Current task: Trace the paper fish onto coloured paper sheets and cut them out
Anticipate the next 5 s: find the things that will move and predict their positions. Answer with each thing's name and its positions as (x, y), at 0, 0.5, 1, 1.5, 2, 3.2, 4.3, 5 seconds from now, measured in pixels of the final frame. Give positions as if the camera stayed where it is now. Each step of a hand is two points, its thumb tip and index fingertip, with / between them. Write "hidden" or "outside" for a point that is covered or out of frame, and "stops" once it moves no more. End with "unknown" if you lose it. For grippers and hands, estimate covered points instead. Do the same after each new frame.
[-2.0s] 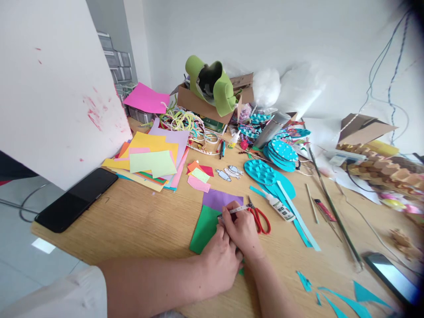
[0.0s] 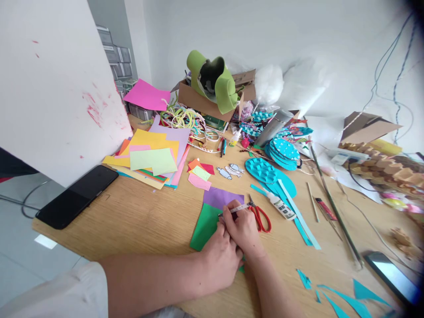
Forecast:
grey pen: (236, 209) (235, 209) (285, 218) (248, 236) (241, 234) (251, 237) (292, 217) (284, 223)
left hand: (242, 260)/(240, 240) (242, 260)/(238, 239) (231, 227)/(241, 213) (225, 220)/(243, 206) (226, 219)/(240, 208) (235, 227)/(237, 212) (235, 243)/(236, 230) (237, 246)/(238, 229)
right hand: (224, 208)/(226, 215) (224, 208)/(226, 216) (264, 209)/(266, 215) (234, 230)/(233, 232) (228, 227)/(227, 226) (238, 229)/(238, 235) (284, 204)/(272, 201) (273, 210)/(273, 206)

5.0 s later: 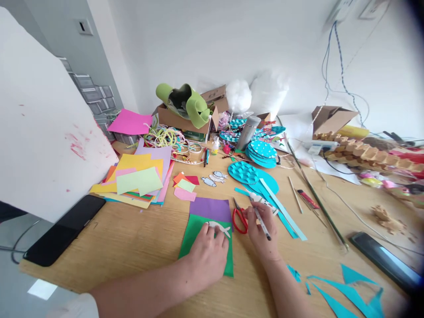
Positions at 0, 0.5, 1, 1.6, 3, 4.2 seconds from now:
grey pen: (260, 220) (241, 219) (236, 224) (240, 231) stops
left hand: (224, 251)/(225, 235) (225, 254)/(225, 233) (224, 249)/(219, 234) (223, 248)/(219, 236) (221, 245)/(218, 242) (221, 245)/(218, 243)
right hand: (249, 209)/(250, 206) (229, 214)/(225, 214) (223, 218)/(227, 224) (228, 226)/(229, 229) stops

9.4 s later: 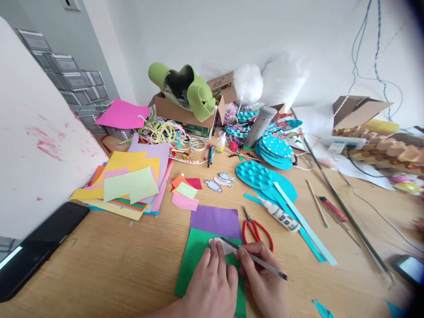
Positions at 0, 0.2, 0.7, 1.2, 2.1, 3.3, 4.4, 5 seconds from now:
grey pen: (254, 258) (256, 258) (257, 259) (258, 258) (260, 260) (263, 262) stops
left hand: (230, 275)/(225, 265) (229, 275)/(225, 266) (229, 275)/(225, 267) (230, 276)/(225, 266) (230, 277)/(224, 266) (233, 276)/(228, 253) stops
right hand: (240, 249)/(240, 257) (241, 248)/(241, 257) (242, 248)/(242, 257) (243, 248)/(244, 258) (245, 249)/(246, 260) (247, 249)/(249, 261) stops

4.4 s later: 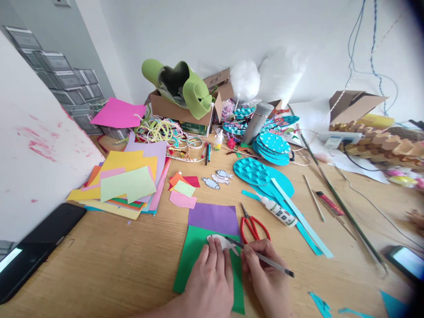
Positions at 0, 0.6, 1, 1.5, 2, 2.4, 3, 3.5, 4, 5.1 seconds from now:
grey pen: (260, 256) (261, 258) (261, 257) (260, 257) (267, 258) (274, 253) (264, 257) (248, 259) stops
left hand: (230, 271)/(226, 250) (229, 271)/(226, 250) (230, 271)/(226, 249) (230, 272)/(226, 250) (229, 270)/(226, 250) (225, 271)/(227, 247) (206, 250)/(219, 244) (203, 247)/(222, 240) (204, 247)/(221, 243) (205, 247)/(220, 245)
right hand: (245, 246)/(246, 256) (245, 246)/(248, 258) (245, 245)/(247, 257) (244, 245)/(247, 256) (254, 245)/(252, 251) (258, 246)/(252, 237) (255, 249)/(245, 252) (234, 253)/(238, 259) stops

